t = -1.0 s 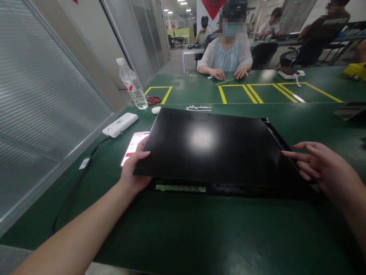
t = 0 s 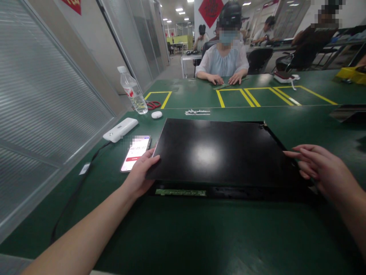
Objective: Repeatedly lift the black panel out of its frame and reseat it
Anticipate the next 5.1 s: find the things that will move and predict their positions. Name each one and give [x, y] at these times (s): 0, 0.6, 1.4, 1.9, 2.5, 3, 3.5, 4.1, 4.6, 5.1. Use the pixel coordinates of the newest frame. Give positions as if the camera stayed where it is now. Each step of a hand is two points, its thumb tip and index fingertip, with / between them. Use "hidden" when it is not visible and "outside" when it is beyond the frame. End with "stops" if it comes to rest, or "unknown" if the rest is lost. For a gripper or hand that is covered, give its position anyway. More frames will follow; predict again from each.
right hand: [294, 150]/[295, 150] [297, 151]/[300, 150] [291, 153]/[293, 153] [284, 159]/[288, 156] [284, 160]/[286, 155] [284, 161]/[285, 156] [286, 159]/[286, 156] [299, 155]/[299, 153] [289, 161]/[286, 158] [287, 160]/[285, 157]

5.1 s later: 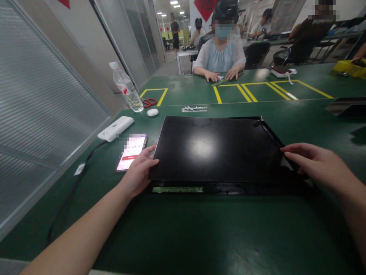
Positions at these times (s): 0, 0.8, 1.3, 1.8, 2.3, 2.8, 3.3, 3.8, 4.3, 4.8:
left hand: [162, 161]/[161, 146] [165, 160]/[162, 147] [165, 160]/[162, 146] [166, 160]/[162, 147] [166, 158]/[163, 146] [164, 163]/[164, 150] [164, 164]/[166, 153] stops

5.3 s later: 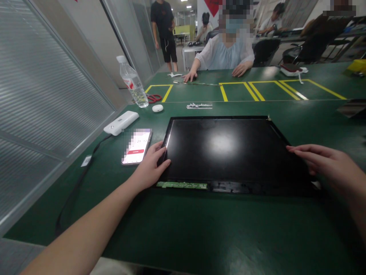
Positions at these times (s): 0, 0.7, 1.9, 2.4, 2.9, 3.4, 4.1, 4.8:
left hand: [169, 160]/[170, 149] [174, 177]/[179, 159] [169, 158]/[167, 143] [162, 158]/[167, 143] [161, 151]/[159, 134] [167, 156]/[162, 140] [169, 157]/[170, 140] [168, 157]/[169, 137]
right hand: [291, 154]/[289, 152] [305, 137]/[288, 151] [297, 151]/[293, 150] [297, 154]/[298, 152] [295, 155]/[296, 154] [296, 155]/[297, 153] [295, 155]/[295, 152] [295, 155]/[294, 152]

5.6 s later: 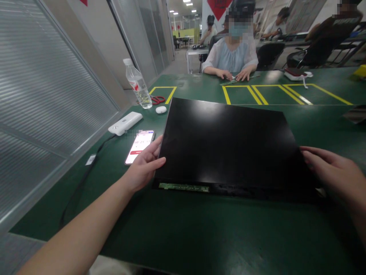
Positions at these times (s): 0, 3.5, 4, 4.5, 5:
black flat panel: [230, 142] hidden hidden [349, 140] [346, 139]
left hand: [168, 158]/[169, 134] [180, 194]/[189, 168] stops

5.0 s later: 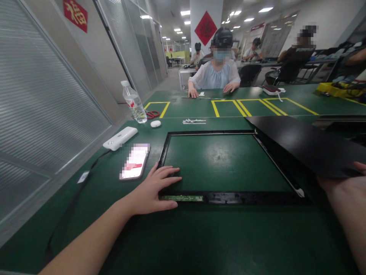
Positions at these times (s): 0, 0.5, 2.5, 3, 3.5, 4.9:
black flat panel: [313, 145] [313, 144] [232, 163] [212, 160] [208, 157] [215, 159]
left hand: [176, 205]/[183, 179] [176, 203]/[181, 177] [150, 167]/[160, 147] [145, 166]/[153, 144] [147, 159]/[150, 146] [162, 163]/[161, 151]

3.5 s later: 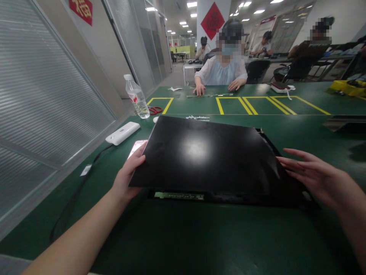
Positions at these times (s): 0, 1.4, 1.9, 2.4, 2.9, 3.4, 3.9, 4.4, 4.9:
black flat panel: [210, 155] [218, 157] [218, 157] [219, 156] [220, 157] [219, 156] [220, 157] stops
left hand: [148, 155]/[151, 142] [163, 159]/[163, 147] [163, 161]/[165, 148] [167, 163]/[165, 150] [167, 165]/[166, 152] [167, 165]/[166, 153] [168, 164]/[167, 152] [167, 166]/[166, 153] [169, 170]/[167, 157]

